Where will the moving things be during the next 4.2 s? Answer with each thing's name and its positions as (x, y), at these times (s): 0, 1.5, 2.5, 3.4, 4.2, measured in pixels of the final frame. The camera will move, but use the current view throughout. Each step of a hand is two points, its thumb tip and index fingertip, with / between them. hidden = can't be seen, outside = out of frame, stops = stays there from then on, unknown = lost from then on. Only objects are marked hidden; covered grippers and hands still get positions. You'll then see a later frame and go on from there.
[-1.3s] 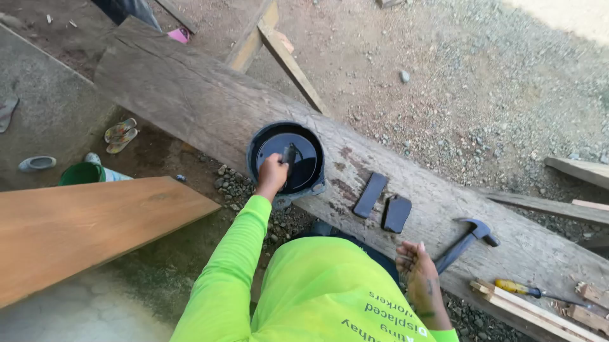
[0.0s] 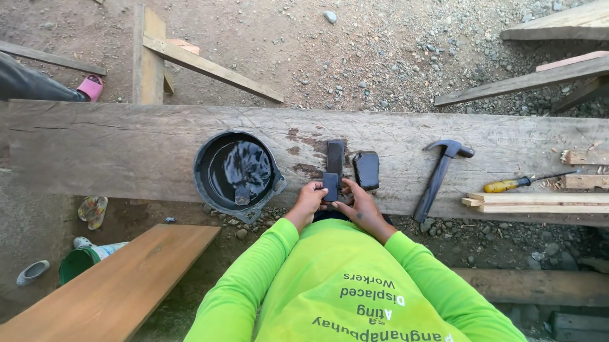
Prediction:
left hand: (327, 188)/(327, 186) (333, 197)/(331, 174) (333, 187)/(330, 165) stops
right hand: (334, 205)/(342, 180) (339, 205)/(338, 182) (341, 194)/(338, 173) stops

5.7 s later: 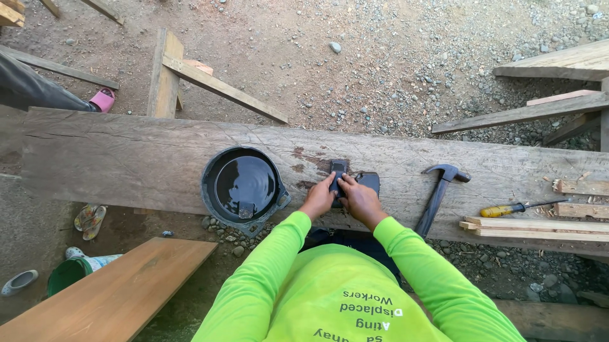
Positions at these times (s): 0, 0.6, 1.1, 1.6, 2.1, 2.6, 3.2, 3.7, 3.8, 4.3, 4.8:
flat dark metal plane blade: (337, 184) (337, 184) (337, 193) (337, 183) (336, 193) (336, 204) (338, 185) (338, 181) (339, 177) (335, 196) (336, 199)
left hand: (336, 193)/(334, 171) (337, 192)/(336, 171) (337, 200)/(335, 180) (337, 190)/(335, 170) (337, 201)/(335, 181) (335, 214)/(334, 192) (337, 193)/(336, 172) (337, 189)/(336, 169) (337, 186)/(337, 166) (334, 205)/(333, 185) (334, 209)/(332, 188)
right hand: (341, 200)/(339, 180) (343, 200)/(340, 180) (341, 210)/(341, 189) (342, 200)/(341, 177) (341, 211)/(340, 188) (341, 222)/(340, 201) (342, 202)/(340, 180) (342, 197)/(340, 177) (341, 192)/(341, 173) (341, 213)/(338, 191) (338, 213)/(338, 194)

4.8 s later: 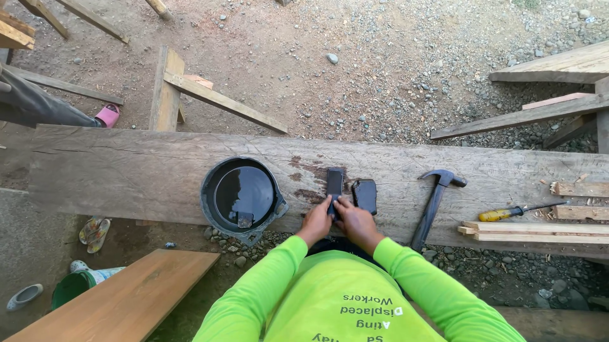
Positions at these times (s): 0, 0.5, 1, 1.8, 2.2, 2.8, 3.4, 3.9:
flat dark metal plane blade: (333, 207) (334, 189) (332, 204) (332, 199) (333, 208) (334, 191) (334, 186) (334, 209)
left hand: (332, 217)/(330, 196) (333, 196)/(331, 176) (332, 212)/(330, 192) (332, 207)/(330, 187) (333, 217)/(331, 196) (334, 199)/(332, 179) (333, 194)/(331, 174) (333, 219)/(331, 198)
right hand: (336, 221)/(335, 202) (338, 205)/(336, 185) (336, 218)/(334, 199) (335, 217)/(335, 194) (335, 223)/(336, 204) (337, 207)/(336, 187) (338, 202)/(336, 182) (337, 225)/(336, 204)

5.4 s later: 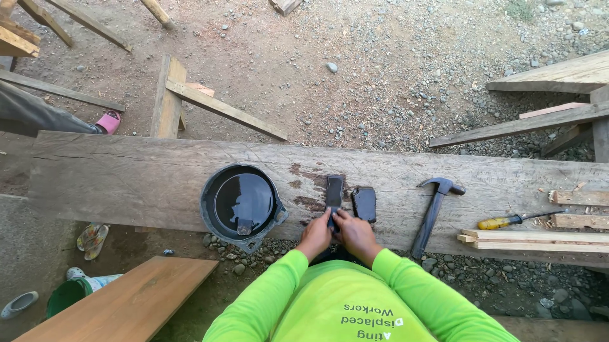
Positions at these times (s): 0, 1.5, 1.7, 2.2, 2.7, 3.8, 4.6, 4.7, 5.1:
flat dark metal plane blade: (332, 219) (331, 224) (334, 206) (333, 227) (333, 220) (334, 201) (333, 197) (332, 207) (332, 206)
left hand: (331, 228)/(329, 207) (329, 230)/(328, 210) (330, 213)/(331, 194) (330, 236)/(329, 214) (330, 228)/(329, 207) (330, 211)/(331, 190) (332, 205)/(330, 185) (331, 214)/(329, 193) (331, 214)/(330, 193)
right hand: (335, 233)/(335, 215) (335, 239)/(333, 219) (337, 223)/(335, 202) (337, 244)/(334, 223) (337, 238)/(335, 216) (337, 218)/(335, 197) (337, 212)/(334, 192) (335, 224)/(334, 203) (334, 222)/(334, 202)

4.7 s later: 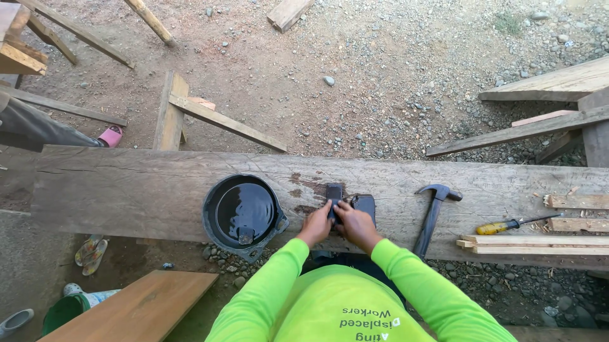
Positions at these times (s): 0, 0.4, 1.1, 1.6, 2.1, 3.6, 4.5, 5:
flat dark metal plane blade: (333, 212) (333, 211) (334, 211) (333, 232) (335, 217) (332, 232) (334, 203) (333, 215)
left hand: (333, 219)/(331, 198) (333, 219)/(331, 199) (333, 219)/(331, 199) (332, 241)/(331, 219) (333, 226)/(331, 204) (332, 240)/(329, 219) (332, 210)/(330, 191) (331, 222)/(330, 203)
right hand: (337, 228)/(335, 208) (336, 226)/(336, 207) (337, 228)/(336, 208) (339, 250)/(336, 228) (338, 233)/(336, 213) (336, 244)/(334, 227) (338, 217)/(335, 199) (338, 231)/(335, 210)

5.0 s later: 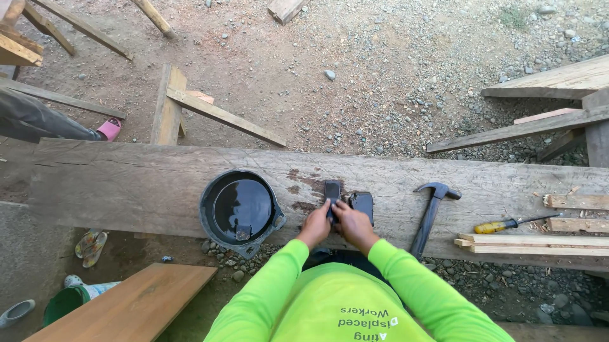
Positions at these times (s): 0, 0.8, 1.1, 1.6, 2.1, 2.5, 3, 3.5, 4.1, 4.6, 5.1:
flat dark metal plane blade: (331, 211) (334, 201) (332, 227) (330, 212) (329, 212) (327, 229) (329, 226) (333, 209) (333, 206) (332, 217) (333, 232)
left hand: (329, 218)/(329, 199) (333, 209)/(332, 188) (330, 236)/(329, 215) (329, 220)/(328, 199) (326, 219)/(325, 199) (325, 239)/(322, 217) (327, 236)/(324, 213) (330, 218)/(329, 196) (332, 213)/(330, 193) (333, 226)/(331, 205) (333, 239)/(330, 219)
right hand: (336, 227)/(333, 206) (337, 217)/(335, 196) (336, 242)/(335, 223) (336, 228)/(333, 207) (334, 228)/(332, 207) (332, 248)/(331, 227) (335, 241)/(333, 223) (337, 222)/(336, 205) (339, 221)/(335, 200) (338, 231)/(335, 213) (340, 247)/(336, 227)

